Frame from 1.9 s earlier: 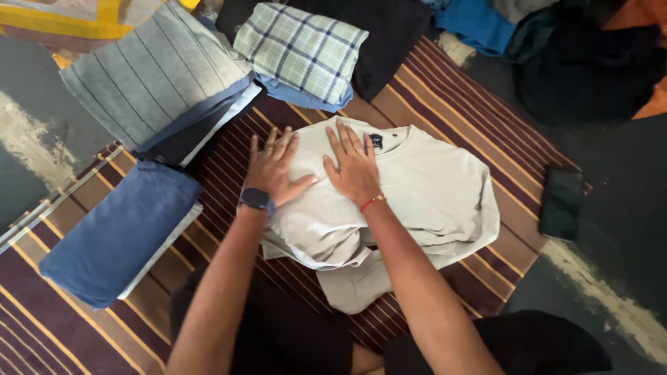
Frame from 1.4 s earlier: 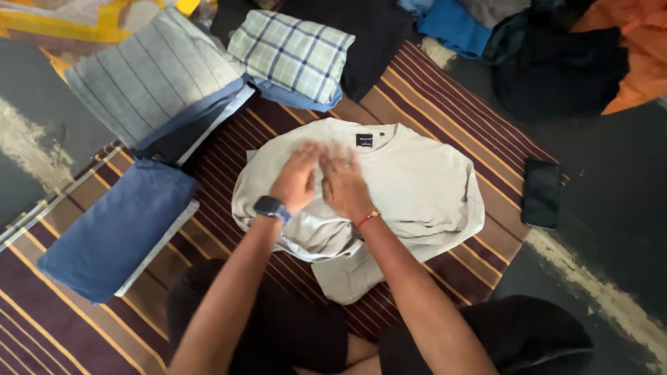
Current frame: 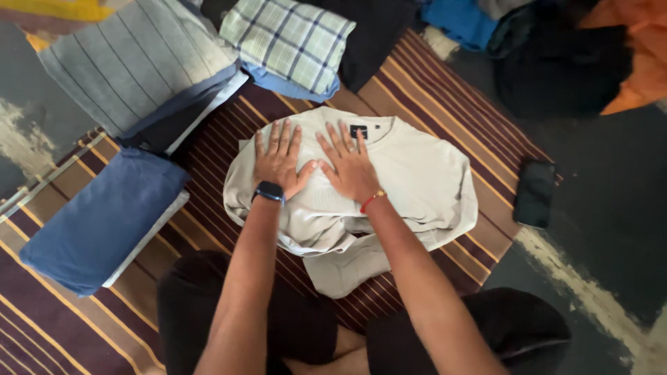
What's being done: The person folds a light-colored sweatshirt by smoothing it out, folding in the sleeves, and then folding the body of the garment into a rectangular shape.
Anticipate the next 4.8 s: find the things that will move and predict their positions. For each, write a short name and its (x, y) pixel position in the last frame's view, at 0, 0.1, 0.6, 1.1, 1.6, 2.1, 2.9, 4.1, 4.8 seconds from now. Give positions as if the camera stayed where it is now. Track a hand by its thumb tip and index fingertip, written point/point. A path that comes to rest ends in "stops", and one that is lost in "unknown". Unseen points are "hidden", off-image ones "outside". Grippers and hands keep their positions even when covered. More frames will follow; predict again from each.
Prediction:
left hand: (312, 160)/(295, 124) (312, 160)/(293, 125) (332, 153)/(320, 116) (331, 145)/(328, 118) (356, 116)/(356, 109) (355, 146)/(351, 118) (331, 141)/(309, 103) (322, 163)/(292, 129) (298, 148)/(283, 120)
right hand: (319, 160)/(321, 129) (324, 176)/(323, 144) (366, 160)/(391, 133) (378, 126)/(393, 104) (385, 114)/(394, 113) (376, 129)/(386, 107) (381, 134)/(407, 110) (361, 174)/(383, 147) (301, 147)/(297, 117)

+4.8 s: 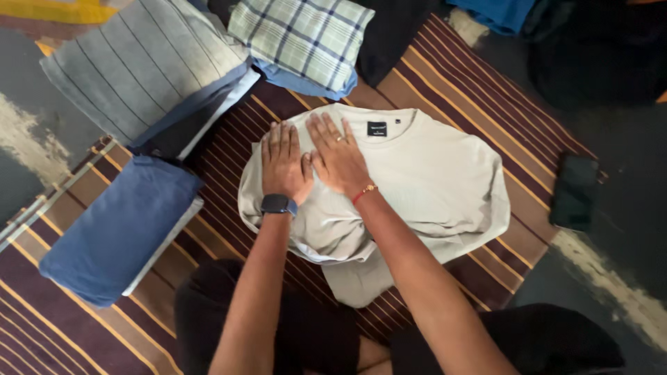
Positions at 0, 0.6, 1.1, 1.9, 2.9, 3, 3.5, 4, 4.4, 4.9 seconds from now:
light beige sweatshirt: (373, 195) (371, 192) (366, 191) (366, 188) (361, 197) (361, 197) (359, 198) (357, 200) (364, 194) (362, 190)
left hand: (310, 153)/(294, 124) (280, 148)/(269, 118) (280, 147)/(268, 117) (279, 145)/(271, 117) (351, 164)/(340, 127) (351, 164)/(340, 126) (350, 164)/(338, 128) (347, 168)/(335, 130) (327, 172)/(314, 134) (323, 178)/(309, 135)
right hand: (313, 152)/(309, 120) (288, 150)/(289, 117) (292, 161)/(295, 129) (306, 143)/(326, 102) (392, 147)/(418, 119) (391, 141)/(416, 113) (409, 167)/(442, 141) (404, 166)/(428, 137) (362, 186)/(382, 153) (353, 188)/(364, 151)

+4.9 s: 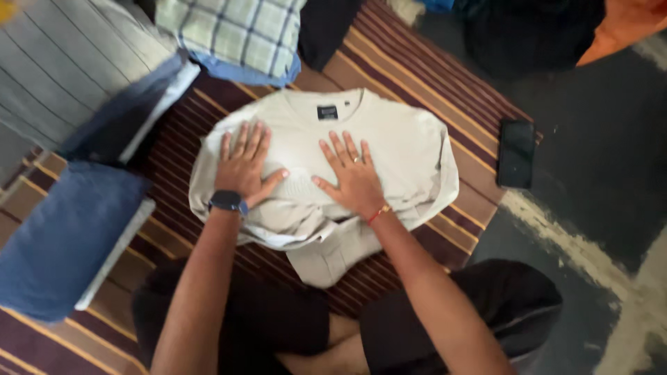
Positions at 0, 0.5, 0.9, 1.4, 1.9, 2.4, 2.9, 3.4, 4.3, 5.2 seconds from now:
light beige sweatshirt: (325, 179) (326, 182) (324, 181) (322, 187) (327, 175) (321, 167) (325, 179) (323, 184) (323, 189) (327, 200)
left hand: (285, 170)/(266, 127) (311, 174)/(282, 138) (304, 148)/(284, 111) (305, 142)/(279, 102) (290, 173)/(267, 134) (264, 154)/(251, 122) (250, 149)/(246, 120) (251, 150)/(245, 120) (266, 174)/(238, 141) (290, 246)/(274, 243)
right hand: (316, 178)/(323, 140) (363, 170)/(379, 138) (360, 152)/(378, 119) (349, 122)/(374, 94) (347, 170)/(361, 136) (264, 150)/(254, 117) (259, 162)/(253, 129) (353, 168)/(359, 133) (382, 182)/(399, 152) (401, 219)/(408, 215)

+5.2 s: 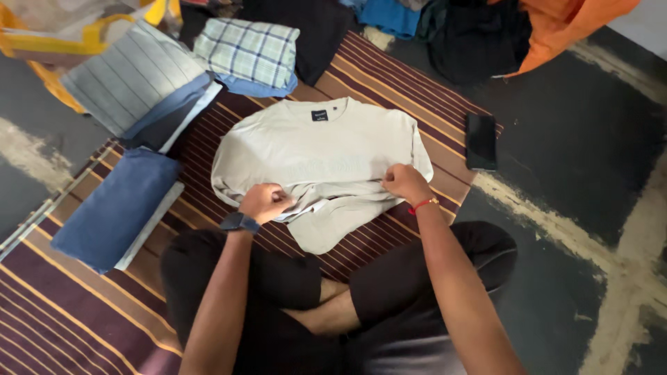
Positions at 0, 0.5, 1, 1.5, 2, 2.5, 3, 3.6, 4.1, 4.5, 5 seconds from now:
light beige sweatshirt: (323, 167) (323, 165) (318, 162) (317, 167) (319, 168) (314, 129) (302, 110) (311, 113) (322, 126) (325, 126) (315, 127)
left hand: (296, 198)/(284, 200) (294, 203)/(302, 190) (259, 193)/(269, 185) (260, 179)/(247, 198) (252, 127)/(231, 113) (239, 48)/(232, 44) (287, 157)/(278, 161) (243, 149)/(239, 146) (293, 193)/(292, 173) (296, 217)/(279, 186) (169, 168)/(167, 162)
right hand: (382, 183)/(388, 182) (360, 196)/(356, 188) (390, 198)/(387, 194) (393, 166)/(407, 175) (385, 130)/(393, 114) (396, 76)/(404, 75) (346, 138)/(353, 149) (367, 160)/(365, 158) (380, 177)/(385, 170) (386, 199)/(403, 174) (449, 159)/(455, 155)

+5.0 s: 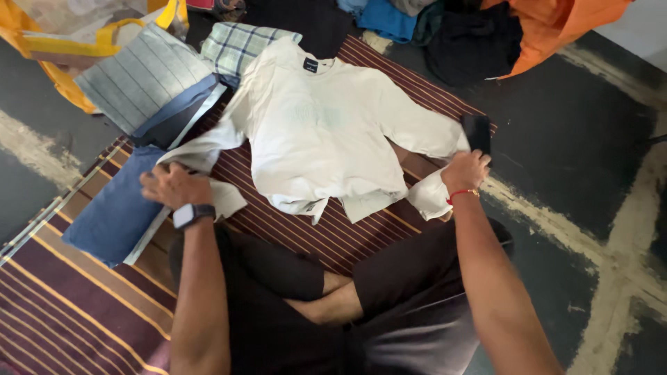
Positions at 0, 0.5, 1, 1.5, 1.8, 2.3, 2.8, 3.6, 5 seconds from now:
light beige sweatshirt: (322, 135) (324, 134) (324, 148) (329, 158) (327, 150) (329, 158) (326, 155) (323, 155) (334, 157)
left hand: (184, 175)/(182, 170) (282, 174)/(282, 177) (268, 189)/(251, 196) (252, 189)/(243, 188) (254, 131)/(240, 114) (236, 92)/(231, 95) (316, 143)/(307, 119) (285, 155)/(256, 129) (294, 151)/(287, 125)
right hand: (452, 165)/(458, 161) (389, 173)/(391, 174) (395, 190)/(398, 182) (412, 177)/(418, 180) (399, 129)/(403, 123) (398, 101)/(406, 94) (330, 134)/(335, 112) (349, 155)/(361, 130) (301, 136)/(312, 113)

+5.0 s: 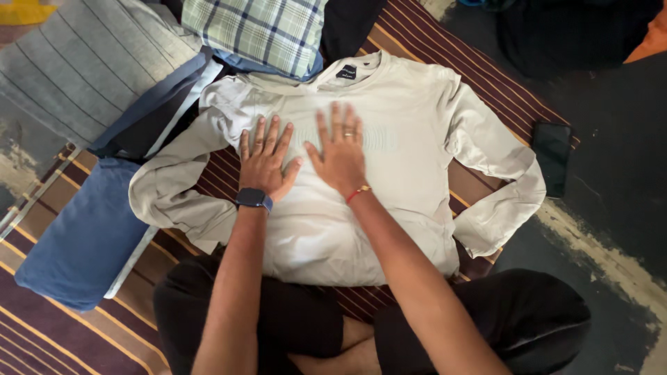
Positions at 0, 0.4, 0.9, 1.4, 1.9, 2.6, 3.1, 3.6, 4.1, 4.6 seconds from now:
light beige sweatshirt: (352, 172) (337, 167) (342, 166) (335, 170) (343, 176) (340, 164) (338, 172) (344, 168) (336, 172) (333, 172)
left hand: (299, 161)/(289, 125) (312, 139)/(302, 104) (312, 131)/(292, 92) (278, 159)/(248, 120) (240, 147)/(229, 158) (240, 153)/(222, 145) (312, 187)/(298, 148) (314, 185)/(299, 147) (236, 183)/(226, 178) (245, 187)/(236, 189)
right hand: (308, 143)/(324, 109) (313, 153)/(315, 115) (375, 116)/(394, 83) (378, 160)/(395, 127) (313, 202)/(309, 164) (269, 190)/(266, 155) (359, 192)/(377, 157) (385, 150)/(412, 118) (406, 193)/(409, 159) (432, 180)/(432, 182)

